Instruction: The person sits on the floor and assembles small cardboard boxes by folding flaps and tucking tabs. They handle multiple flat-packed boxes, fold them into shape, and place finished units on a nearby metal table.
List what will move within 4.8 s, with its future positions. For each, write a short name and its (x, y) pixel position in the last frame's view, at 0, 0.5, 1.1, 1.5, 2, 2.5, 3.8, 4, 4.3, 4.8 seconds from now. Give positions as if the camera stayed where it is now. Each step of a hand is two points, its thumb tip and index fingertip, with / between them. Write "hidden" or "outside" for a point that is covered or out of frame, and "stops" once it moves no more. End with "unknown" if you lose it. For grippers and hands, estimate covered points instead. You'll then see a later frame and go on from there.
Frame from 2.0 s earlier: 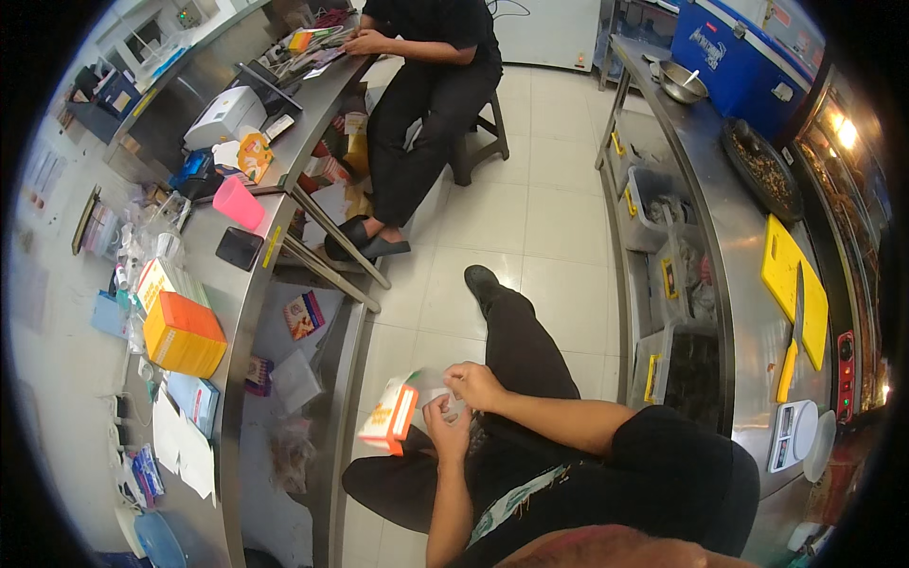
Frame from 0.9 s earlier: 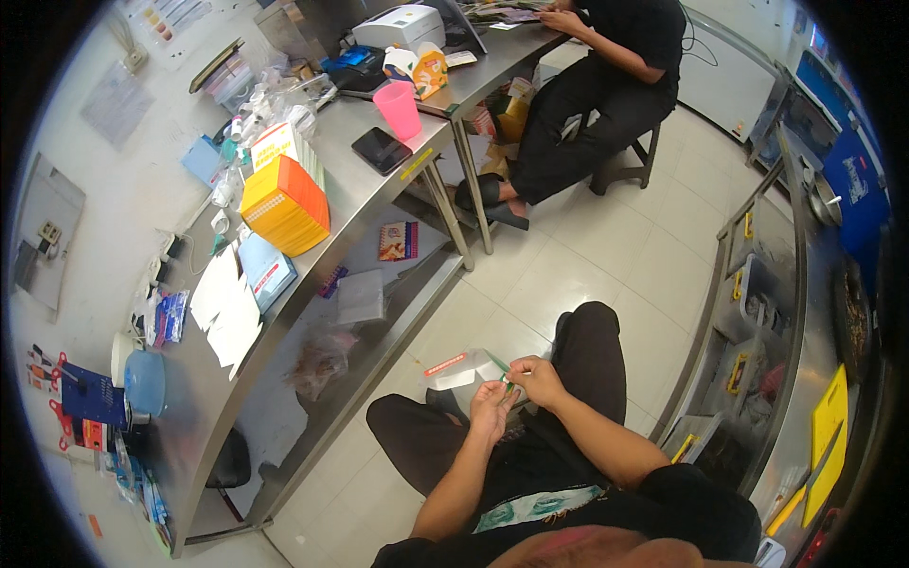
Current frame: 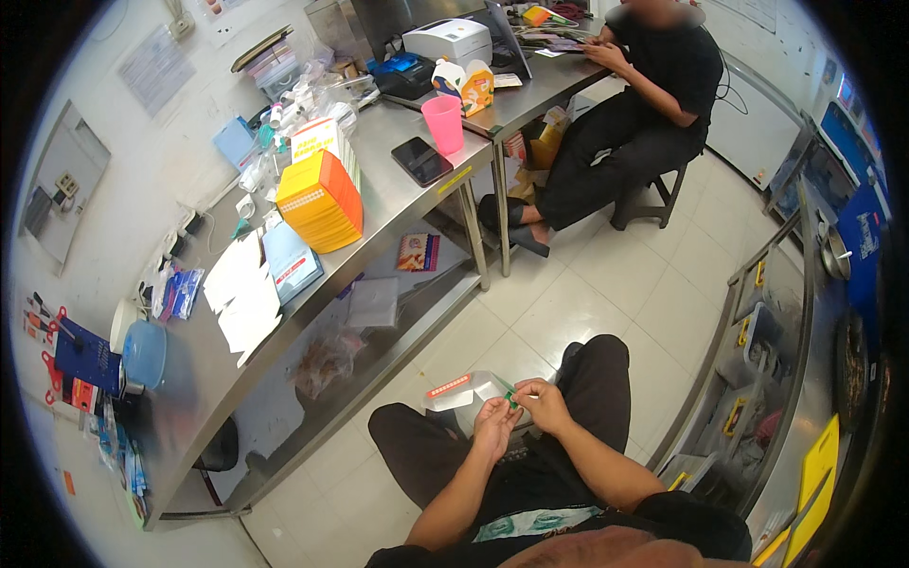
orange, yellow and white folded carton: (467, 395) (467, 394) (468, 395) (471, 393) (468, 399) (465, 401) (473, 412) (493, 397) (516, 388) (535, 392)
left hand: (505, 401)/(504, 400) (504, 400)/(506, 397) (506, 402)/(508, 400) (508, 403)/(510, 401) (505, 402)/(504, 396) (503, 402)/(502, 397) (509, 409)/(510, 407) (525, 392)/(525, 393) (553, 374)/(548, 375) (566, 369)/(554, 365)
right hand: (516, 397)/(516, 398) (515, 400)/(514, 399) (517, 396)/(517, 395) (516, 396)/(517, 395) (515, 399)/(514, 399) (514, 402)/(514, 401) (510, 412)/(518, 411) (531, 395)/(536, 394) (552, 378)/(555, 378) (574, 377)/(571, 367)

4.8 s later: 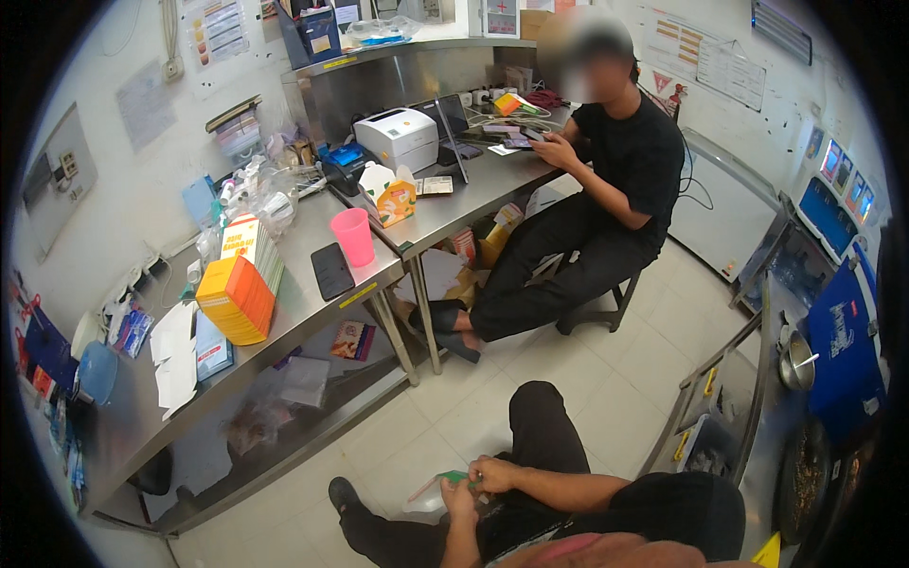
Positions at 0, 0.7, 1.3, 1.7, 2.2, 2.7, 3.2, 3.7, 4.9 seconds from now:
orange, yellow and white folded carton: (433, 496) (418, 485) (424, 486) (430, 487) (441, 489) (434, 489) (435, 487) (448, 474) (436, 473)
left hand: (468, 478)/(457, 472) (450, 471)/(455, 465) (452, 469)/(446, 468) (460, 472)/(451, 464) (461, 470)/(459, 462) (458, 470)/(452, 461) (458, 472)/(451, 464) (478, 480)/(472, 473) (444, 443)/(440, 441)
right hand: (475, 487)/(474, 477) (460, 473)/(452, 458) (467, 465)/(465, 455) (465, 465)/(466, 463) (468, 462)/(467, 460) (467, 467)/(468, 465) (468, 471)/(470, 468) (466, 476)/(457, 459) (463, 449)/(454, 435)

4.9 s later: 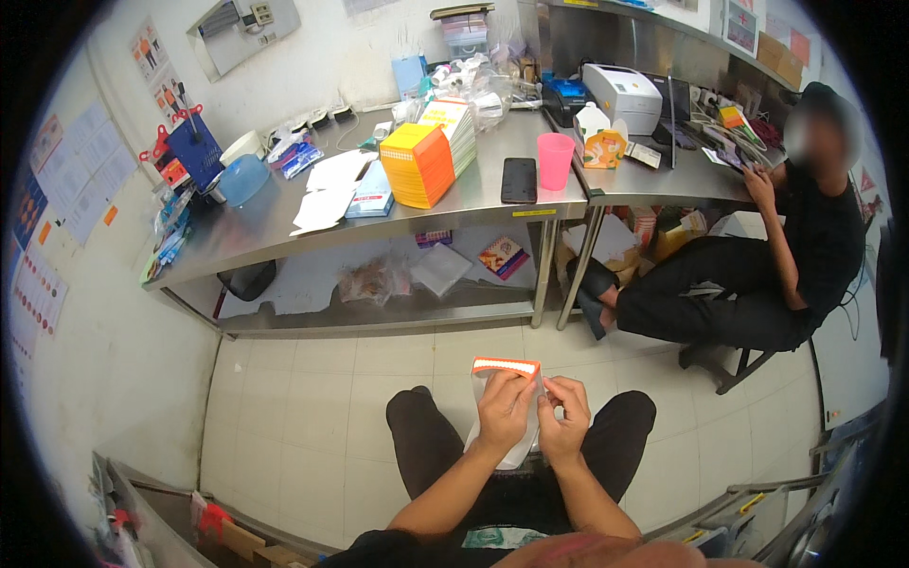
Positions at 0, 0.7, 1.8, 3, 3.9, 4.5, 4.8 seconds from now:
orange, yellow and white folded carton: (506, 405) (522, 386) (509, 395) (537, 419) (504, 451) (500, 436) (496, 443)
left hand: (532, 383)/(530, 379) (539, 386)/(538, 378) (523, 391)/(518, 373) (470, 394)/(484, 379) (487, 395)/(500, 394) (489, 406)/(496, 392) (492, 417)/(484, 396)
right hand: (542, 399)/(545, 381) (553, 389)/(557, 375) (548, 399)/(551, 390) (571, 375)/(578, 362) (524, 398)/(515, 411) (522, 410)/(519, 413) (520, 419)/(520, 420)

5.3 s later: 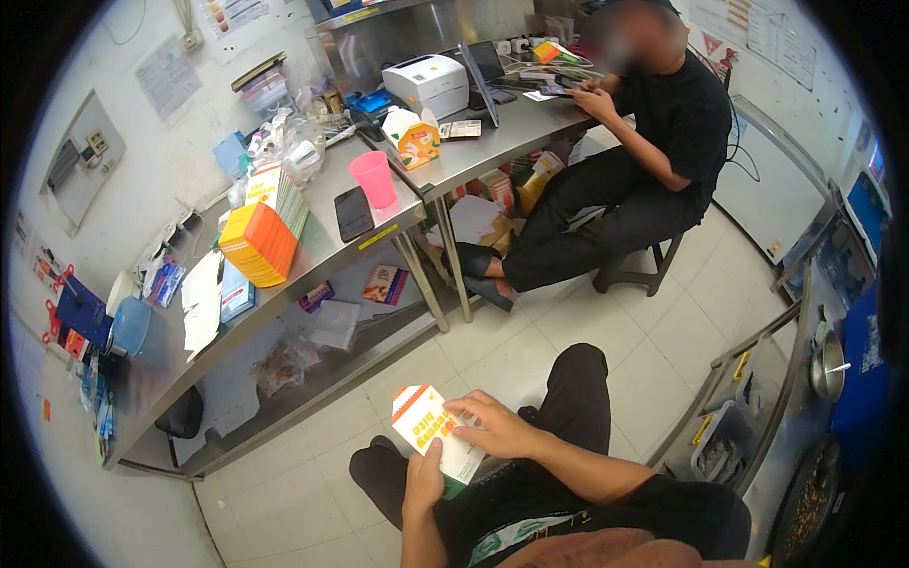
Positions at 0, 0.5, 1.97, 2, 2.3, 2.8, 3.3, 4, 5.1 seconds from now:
orange, yellow and white folded carton: (438, 437) (442, 413) (305, 314) (293, 298) (177, 221) (240, 234) (256, 219) (263, 223) (247, 210)
left hand: (436, 440)/(446, 440) (450, 447)/(421, 414) (298, 341)/(293, 320) (286, 327)/(284, 307) (157, 224)/(172, 205) (224, 203)/(233, 212) (243, 198)/(245, 202) (253, 193)/(263, 199) (235, 182)/(235, 182)
right hand: (455, 427)/(448, 410) (456, 412)/(447, 390) (320, 330)/(324, 290) (307, 320)/(309, 273) (182, 230)/(175, 182) (234, 215)/(249, 209) (240, 215)/(262, 207) (248, 207)/(268, 203) (261, 176)/(254, 171)

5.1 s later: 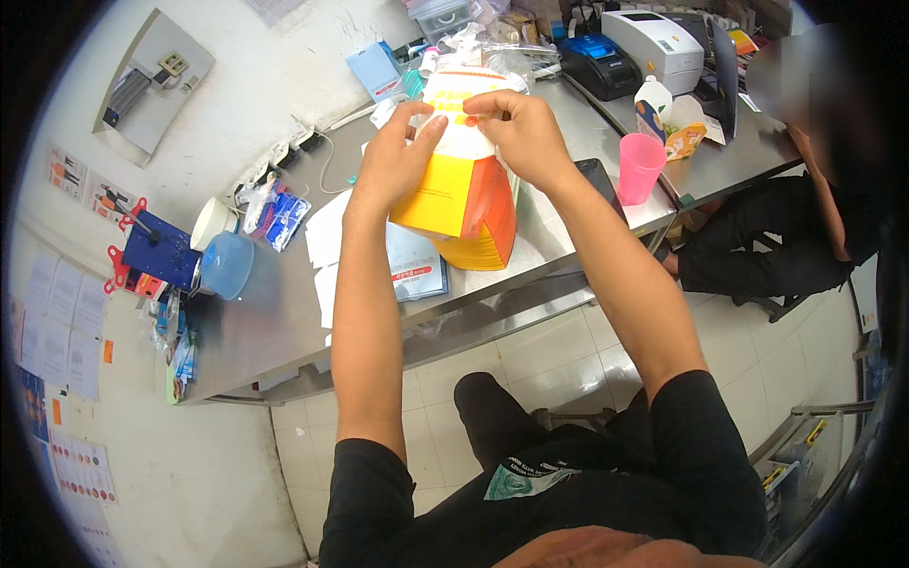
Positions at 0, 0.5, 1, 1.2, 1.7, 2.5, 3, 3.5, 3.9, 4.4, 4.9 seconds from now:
orange, yellow and white folded carton: (453, 163) (447, 176) (437, 171) (462, 152) (481, 166) (474, 174) (470, 180) stops
flat carton blank with white inside: (325, 258) (325, 258) (325, 258) (325, 258) (325, 258) (325, 258) (325, 258) (346, 271) (347, 266) (344, 278) (322, 275)
left hand: (442, 123)/(428, 117) (415, 140)/(418, 144) (399, 158)/(397, 152) (428, 138)/(423, 142) (460, 162)/(443, 165) (449, 165)/(451, 171) (379, 306)/(358, 290) (380, 344)/(359, 304) (356, 320)/(356, 308) (367, 312)/(366, 301) (313, 291)/(305, 277)
right hand: (484, 121)/(469, 109) (473, 143)/(463, 136) (470, 131)/(456, 125) (493, 121)/(481, 108) (510, 153)/(499, 153) (479, 170)/(481, 148) (529, 284)/(538, 243) (563, 317)/(570, 290) (583, 404)/(594, 395) (579, 426)/(588, 420) (585, 417)/(591, 414)

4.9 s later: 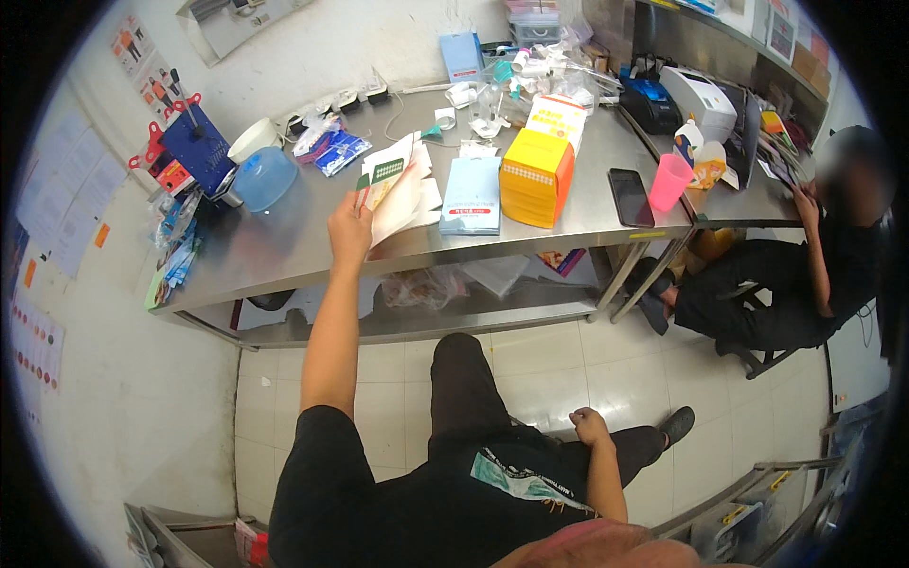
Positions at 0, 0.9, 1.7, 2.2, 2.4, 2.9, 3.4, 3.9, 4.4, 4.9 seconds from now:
flat carton blank with white inside: (389, 187) (372, 161) (399, 169) (363, 158) (284, 127) (411, 255) (511, 325) (541, 435) (562, 430) (570, 383)
left hand: (364, 209)/(362, 193) (344, 202)/(346, 198) (360, 204)/(370, 191) (339, 181)/(339, 176) (262, 163)/(259, 158) (470, 375)/(482, 350) (522, 404)/(519, 402) (546, 440)/(543, 439) (557, 442)/(558, 440) (547, 429)/(547, 430)
right hand: (570, 415)/(575, 414) (566, 416)/(571, 416) (516, 343)/(517, 334) (384, 285)/(395, 247) (395, 279)/(406, 247) (492, 322)/(475, 305) (535, 391)/(529, 375) (558, 446)/(550, 429) (576, 439)/(578, 436) (565, 428)/(561, 429)

